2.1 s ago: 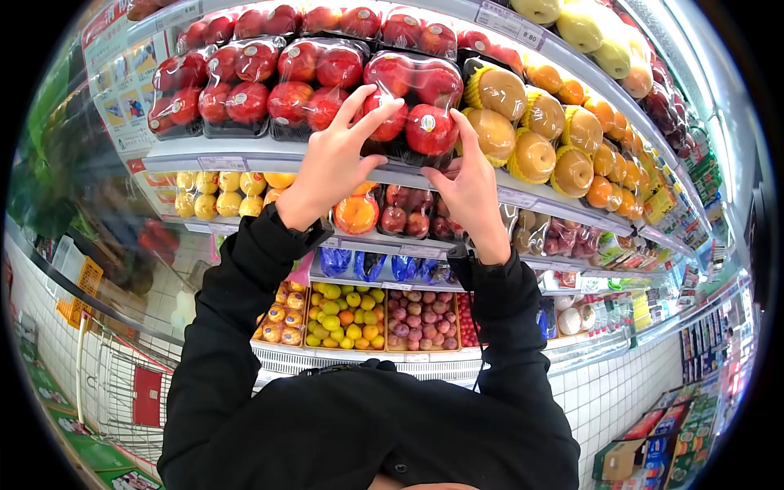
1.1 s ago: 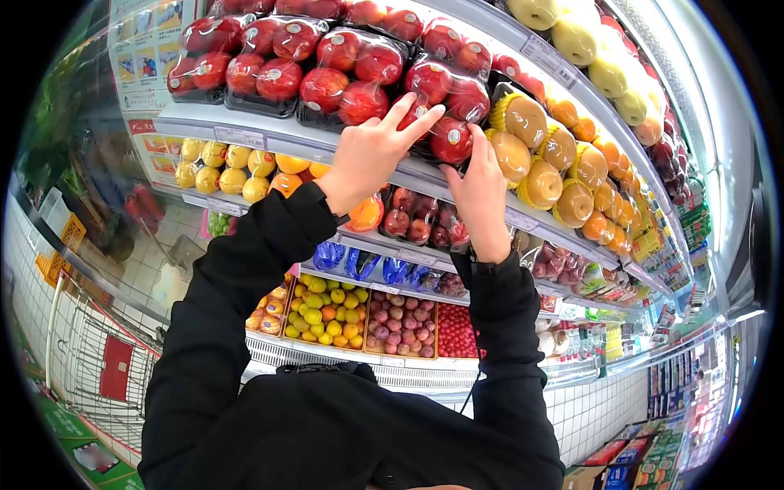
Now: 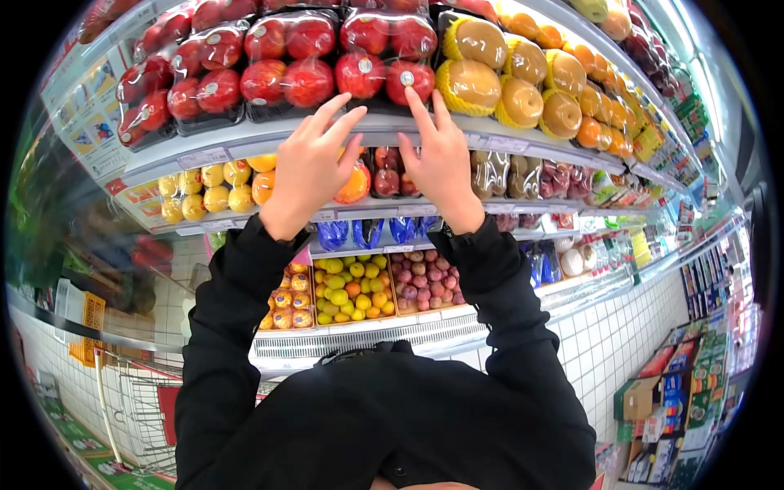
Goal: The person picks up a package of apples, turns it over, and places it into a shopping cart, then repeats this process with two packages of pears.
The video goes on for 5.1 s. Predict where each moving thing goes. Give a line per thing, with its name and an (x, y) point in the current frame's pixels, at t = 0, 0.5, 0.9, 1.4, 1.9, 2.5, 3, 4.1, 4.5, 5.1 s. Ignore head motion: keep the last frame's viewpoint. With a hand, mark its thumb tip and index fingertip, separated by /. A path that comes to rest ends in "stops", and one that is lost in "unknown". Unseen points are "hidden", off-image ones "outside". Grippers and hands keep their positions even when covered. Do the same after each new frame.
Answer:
left hand: (356, 137)/(365, 102) (311, 273)/(308, 256) (295, 350)/(290, 340) (320, 348)/(314, 340) (325, 435)/(304, 430) (320, 446)/(302, 443) (306, 434)/(293, 428) (304, 423)/(299, 423) (302, 418)/(297, 418) (305, 399)/(295, 391)
right hand: (405, 135)/(414, 90) (420, 269)/(427, 248) (452, 373)/(454, 371) (475, 361)/(476, 358) (504, 343)/(504, 342) (484, 349)/(484, 347) (487, 363)/(486, 361) (487, 380)/(487, 377) (485, 357)/(484, 356) (466, 315)/(463, 312)

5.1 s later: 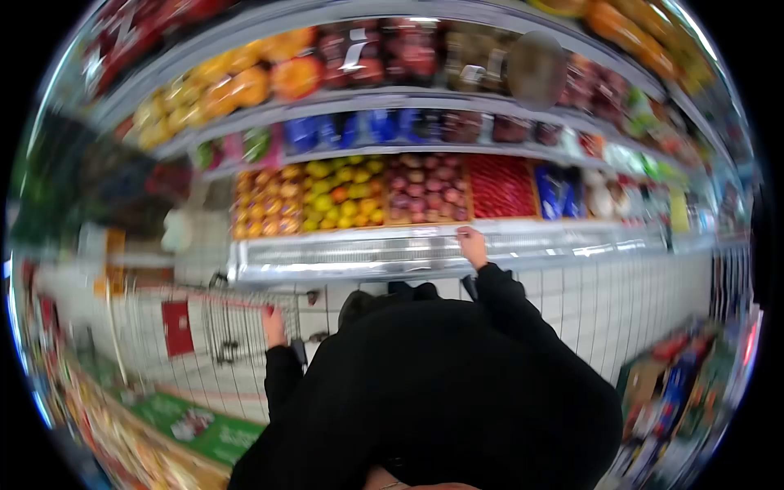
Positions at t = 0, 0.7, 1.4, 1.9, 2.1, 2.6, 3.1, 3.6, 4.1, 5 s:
wrapped tray of six yellow pears: (149, 120) (149, 120) (149, 120) (149, 120) (149, 120) (150, 116) (145, 119) (150, 117) (149, 115) (135, 127)
left hand: (278, 307)/(272, 299) (227, 247)/(219, 239) (181, 196)/(180, 189) (141, 141)/(133, 140) (149, 129)/(134, 130) (156, 125)/(137, 121) (155, 145)/(152, 148) (150, 138)/(156, 133) (148, 136)/(155, 135) (132, 153)/(140, 150)
right hand: (458, 233)/(456, 229) (367, 181)/(363, 177) (301, 133)/(299, 130) (208, 125)/(207, 124) (179, 128)/(180, 125) (158, 130)/(160, 119) (142, 99)/(140, 95) (146, 86)/(148, 81) (145, 83)/(146, 77) (128, 100)/(128, 89)

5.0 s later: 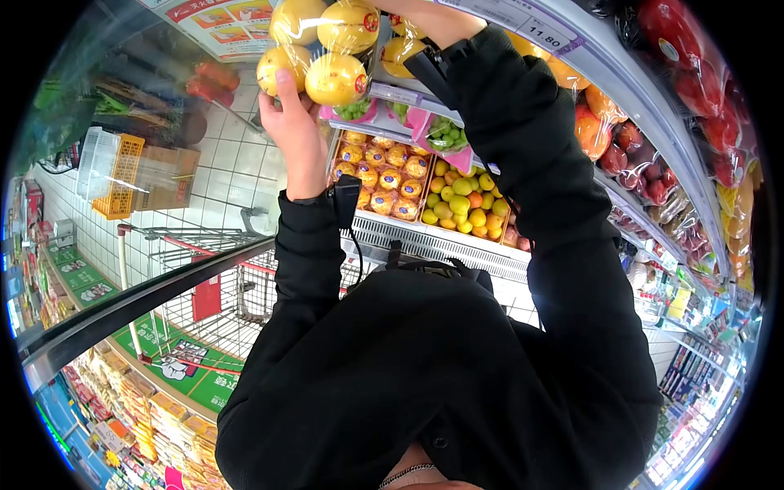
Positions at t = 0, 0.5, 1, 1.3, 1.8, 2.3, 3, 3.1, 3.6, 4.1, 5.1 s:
wrapped tray of six yellow pears: (322, 27) (325, 86) (393, 164) (438, 195) (459, 220) (460, 225) (411, 233) (405, 241) (380, 242) (407, 246) (464, 276)
left hand: (279, 72)/(286, 68) (280, 135)/(291, 111) (329, 209)/(335, 155) (385, 249)/(381, 179) (433, 298)/(404, 213) (415, 238)/(423, 217) (355, 237)/(377, 216) (353, 254)/(374, 223) (353, 270)/(334, 213) (393, 287)/(336, 222) (451, 335)/(389, 237)
right hand: outside (323, 18)/outside (431, 134)/(455, 74) (488, 208)/(512, 134) (490, 242)/(511, 170) (474, 259)/(514, 186) (450, 255)/(463, 193) (443, 260)/(461, 193) (403, 310)/(443, 204) (421, 296)/(472, 203) (488, 328)/(534, 243)

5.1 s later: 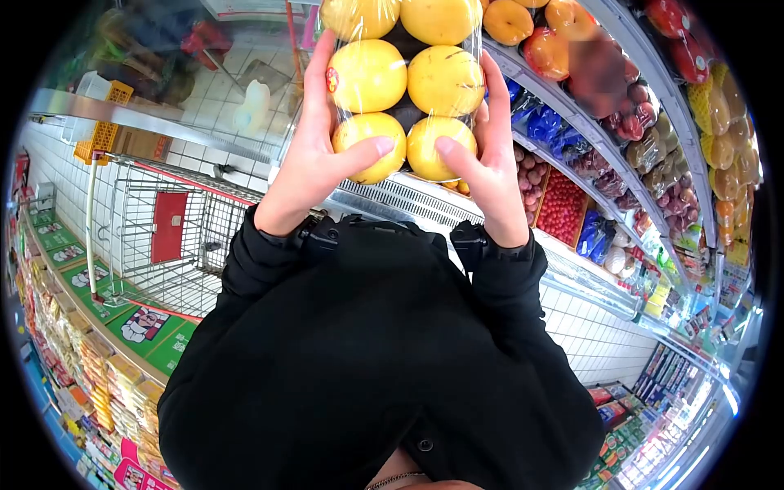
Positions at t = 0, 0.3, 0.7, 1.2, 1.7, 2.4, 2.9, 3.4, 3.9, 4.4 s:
wrapped tray of six yellow pears: (407, 77) (420, 90) (421, 102) (419, 104) (417, 111) (434, 140) (428, 158) (484, 175) (496, 209) (424, 280)
left hand: (391, 139)/(331, 36) (399, 149)/(333, 39) (392, 129)/(337, 43) (404, 115)/(341, 36) (403, 120)/(339, 40) (420, 139)/(373, 56) (393, 103)/(381, 66) (443, 118)/(430, 93) (452, 176)/(406, 145) (406, 294)/(328, 278)
right hand: (439, 142)/(482, 58) (424, 150)/(493, 61) (443, 130)/(498, 59) (445, 107)/(492, 54) (445, 123)/(501, 54) (475, 114)/(493, 77) (482, 122)/(483, 92) (509, 163)/(516, 129) (511, 230)/(511, 175) (469, 259)/(441, 222)

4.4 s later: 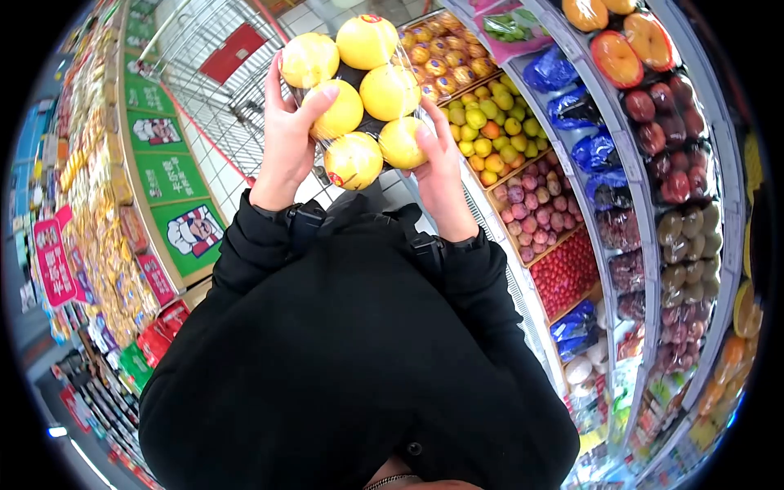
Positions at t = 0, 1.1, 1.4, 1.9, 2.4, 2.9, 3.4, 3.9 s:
wrapped tray of six yellow pears: (360, 100) (250, 80) (247, 98) (262, 102) (273, 119) (273, 129) (268, 134) (242, 100)
left hand: (332, 91)/(291, 57) (227, 89)/(234, 89) (232, 99)/(235, 105) (254, 103)/(258, 112) (268, 125)/(266, 140) (271, 134)/(276, 152) (273, 138)/(281, 146) (265, 90)/(274, 90)
right hand: (420, 126)/(422, 100) (260, 59)/(271, 49) (253, 80)/(265, 76) (266, 82)/(278, 84) (269, 98)/(280, 101) (260, 120)/(271, 116) (256, 129)/(257, 124) (251, 80)/(254, 77)

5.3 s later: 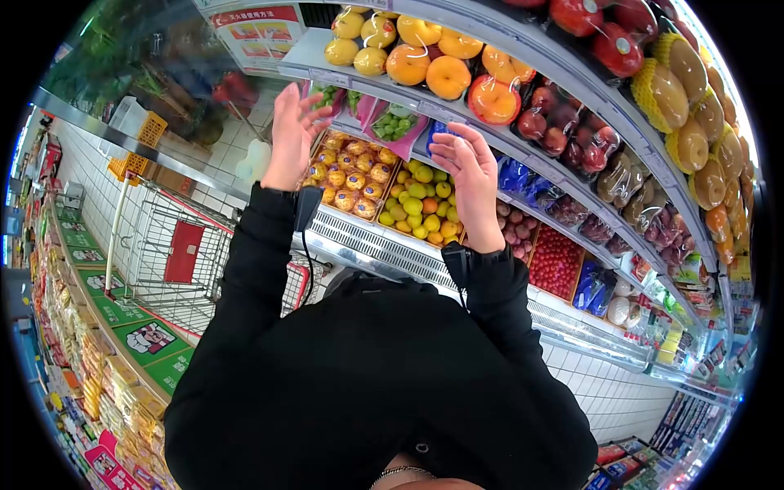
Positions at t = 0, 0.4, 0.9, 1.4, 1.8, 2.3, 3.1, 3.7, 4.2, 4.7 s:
wrapped tray of six yellow pears: (360, 39) (360, 39) (362, 37) (361, 37) (351, 33) (323, 64) (385, 129) (403, 159) (442, 180) (458, 162)
left hand: (292, 89)/(299, 86) (299, 40)/(297, 36) (341, 24)/(342, 27) (358, 20)/(357, 22) (347, 22)/(343, 24) (307, 58)/(316, 64) (345, 120)/(363, 126) (383, 164)/(386, 140) (418, 184)/(426, 154) (433, 144)/(443, 136)
right hand: (461, 140)/(450, 125) (389, 74)/(400, 60) (368, 62)/(371, 54) (359, 65)/(369, 52) (359, 63)/(381, 45) (363, 70)/(391, 49) (419, 117)/(425, 102) (419, 160)/(469, 129) (497, 163)/(517, 143) (484, 184)/(512, 161)

